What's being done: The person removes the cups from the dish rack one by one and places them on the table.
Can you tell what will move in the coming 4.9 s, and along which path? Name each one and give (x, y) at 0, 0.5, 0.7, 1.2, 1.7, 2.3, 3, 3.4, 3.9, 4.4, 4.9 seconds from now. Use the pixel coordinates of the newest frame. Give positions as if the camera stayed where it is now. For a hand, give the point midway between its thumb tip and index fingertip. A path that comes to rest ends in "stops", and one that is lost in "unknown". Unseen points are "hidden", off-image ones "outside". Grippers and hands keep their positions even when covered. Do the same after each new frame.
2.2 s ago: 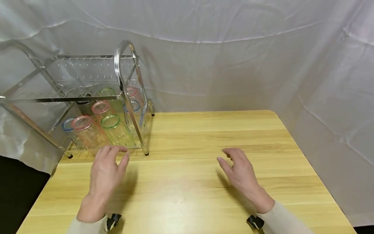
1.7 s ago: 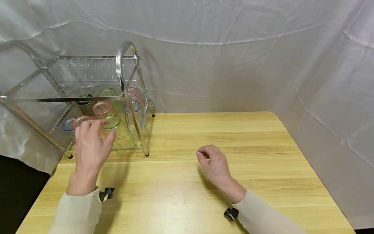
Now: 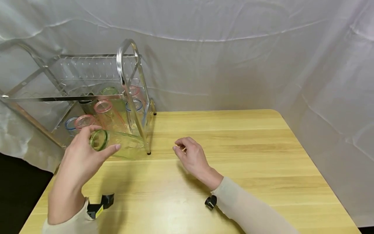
green translucent cup: (119, 144) (154, 143) (164, 142) (182, 142) (187, 144) (192, 145) (200, 142) (211, 140) (234, 131) (251, 125) (261, 122)
left hand: (110, 134) (140, 140) (151, 139) (169, 141) (175, 145) (179, 145) (142, 146) (142, 142) (146, 143) stops
right hand: (176, 147) (186, 133) (191, 129) (201, 128) (204, 132) (206, 134) (214, 132) (224, 129) (241, 120) (251, 113) (261, 110)

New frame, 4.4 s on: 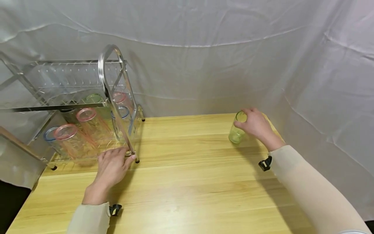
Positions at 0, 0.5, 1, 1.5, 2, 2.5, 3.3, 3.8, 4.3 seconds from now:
green translucent cup: (239, 128) (249, 125) stops
left hand: (134, 153) (135, 153) (135, 154) (134, 155) (134, 155) (133, 156) (114, 118) (126, 116) unknown
right hand: (239, 116) (248, 112) (252, 113) stops

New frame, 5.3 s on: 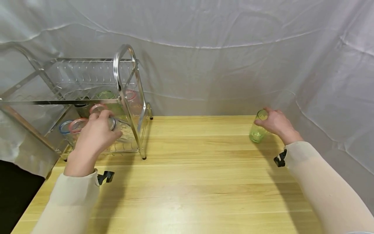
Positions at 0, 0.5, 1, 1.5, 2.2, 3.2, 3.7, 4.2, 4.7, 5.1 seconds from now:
blue translucent cup: (121, 129) (113, 141) (131, 161) (163, 156) (187, 150) (191, 148) (191, 149) (194, 146) (199, 143) (202, 142)
left hand: (117, 122) (107, 134) (128, 153) (158, 151) (177, 147) (180, 148) (181, 148) (177, 148) (139, 153) (135, 141)
right hand: (261, 113) (263, 108) (257, 112) (234, 126) (206, 140) (205, 145) (205, 144) (208, 142) (212, 139) (214, 138)

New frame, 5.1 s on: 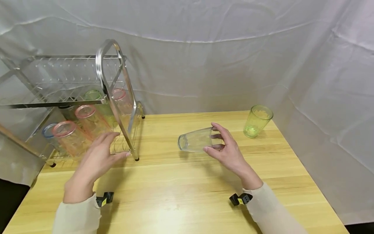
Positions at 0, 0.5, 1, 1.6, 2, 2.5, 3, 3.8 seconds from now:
blue translucent cup: (196, 140) (206, 137) (218, 129) (228, 124) (230, 124) (230, 123) (232, 122) (233, 123)
right hand: (208, 136) (214, 132) (222, 123) (226, 115) stops

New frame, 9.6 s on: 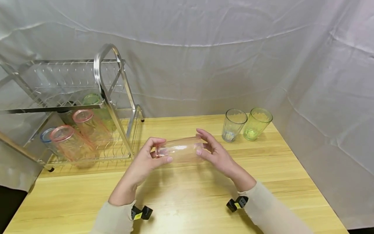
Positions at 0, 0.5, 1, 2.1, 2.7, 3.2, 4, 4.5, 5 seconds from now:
pink translucent cup: (180, 150) (183, 149) (183, 150) (198, 126) (207, 125) (210, 126) stops
left hand: (170, 150) (173, 151) (174, 150) (119, 154) (130, 156) stops
right hand: (197, 139) (196, 144) (197, 144) (201, 119) (202, 117) (206, 118) stops

